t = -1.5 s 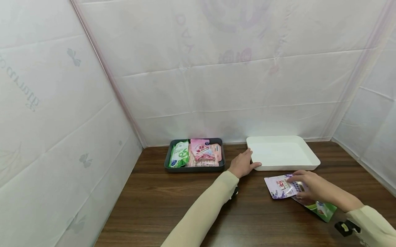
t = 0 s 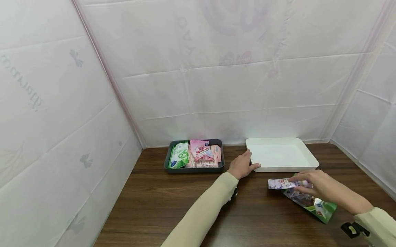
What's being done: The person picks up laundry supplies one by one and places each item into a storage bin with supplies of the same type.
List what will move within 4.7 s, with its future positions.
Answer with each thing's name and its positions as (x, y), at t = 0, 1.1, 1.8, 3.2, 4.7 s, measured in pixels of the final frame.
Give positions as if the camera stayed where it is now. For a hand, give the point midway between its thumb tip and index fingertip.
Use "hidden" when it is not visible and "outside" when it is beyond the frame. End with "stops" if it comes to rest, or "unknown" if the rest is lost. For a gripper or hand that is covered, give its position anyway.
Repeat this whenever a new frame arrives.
white and purple detergent pouch: (288, 184) (294, 180) (292, 176) (290, 158) (288, 152)
right hand: (287, 186) (294, 181) (294, 175) (296, 159) (294, 157)

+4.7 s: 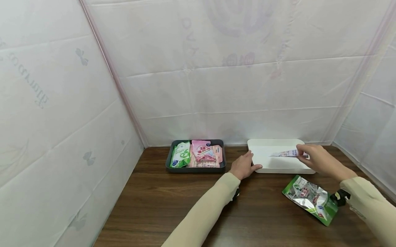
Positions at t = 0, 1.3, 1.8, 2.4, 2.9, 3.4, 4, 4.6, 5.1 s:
right hand: (296, 158) (292, 155) (292, 155) (289, 156) (289, 158) stops

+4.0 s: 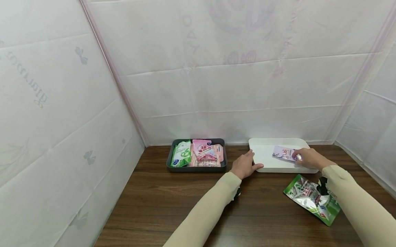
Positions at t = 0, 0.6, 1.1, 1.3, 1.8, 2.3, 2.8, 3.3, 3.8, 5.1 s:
right hand: (292, 161) (291, 162) (289, 160) (287, 159) (287, 163) (287, 169) (290, 176) (295, 183) (295, 188) (299, 200)

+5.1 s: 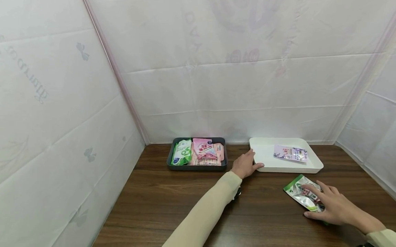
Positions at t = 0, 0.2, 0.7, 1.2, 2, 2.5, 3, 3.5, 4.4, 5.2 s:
green and silver foil pouch: (312, 198) (312, 198) (312, 198) (312, 197) (312, 196) (313, 196) (312, 195) (310, 193) (305, 184) (298, 172)
right hand: (299, 200) (299, 200) (300, 201) (300, 201) (301, 201) (303, 201) (304, 199) (305, 199) (301, 192) (294, 180)

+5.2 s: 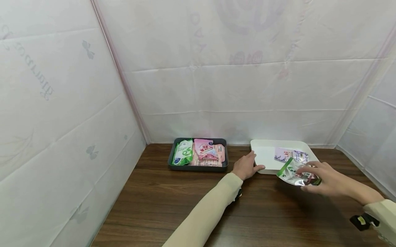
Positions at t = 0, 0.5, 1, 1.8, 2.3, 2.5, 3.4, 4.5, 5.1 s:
green and silver foil pouch: (299, 174) (297, 169) (294, 163) (290, 159) (286, 155) (286, 155) (282, 154) (275, 154) (274, 153)
right hand: (295, 182) (292, 178) (290, 172) (285, 166) (281, 163) (280, 162) (277, 160) (269, 159) (268, 159)

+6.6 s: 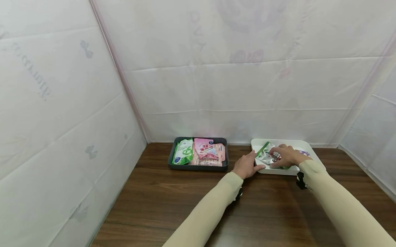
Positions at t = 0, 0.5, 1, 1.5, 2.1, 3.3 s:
left hand: (257, 160) (257, 160) (257, 160) (256, 160) (256, 160) (238, 148)
right hand: (266, 161) (266, 162) (266, 162) (265, 160) (266, 157) (275, 156)

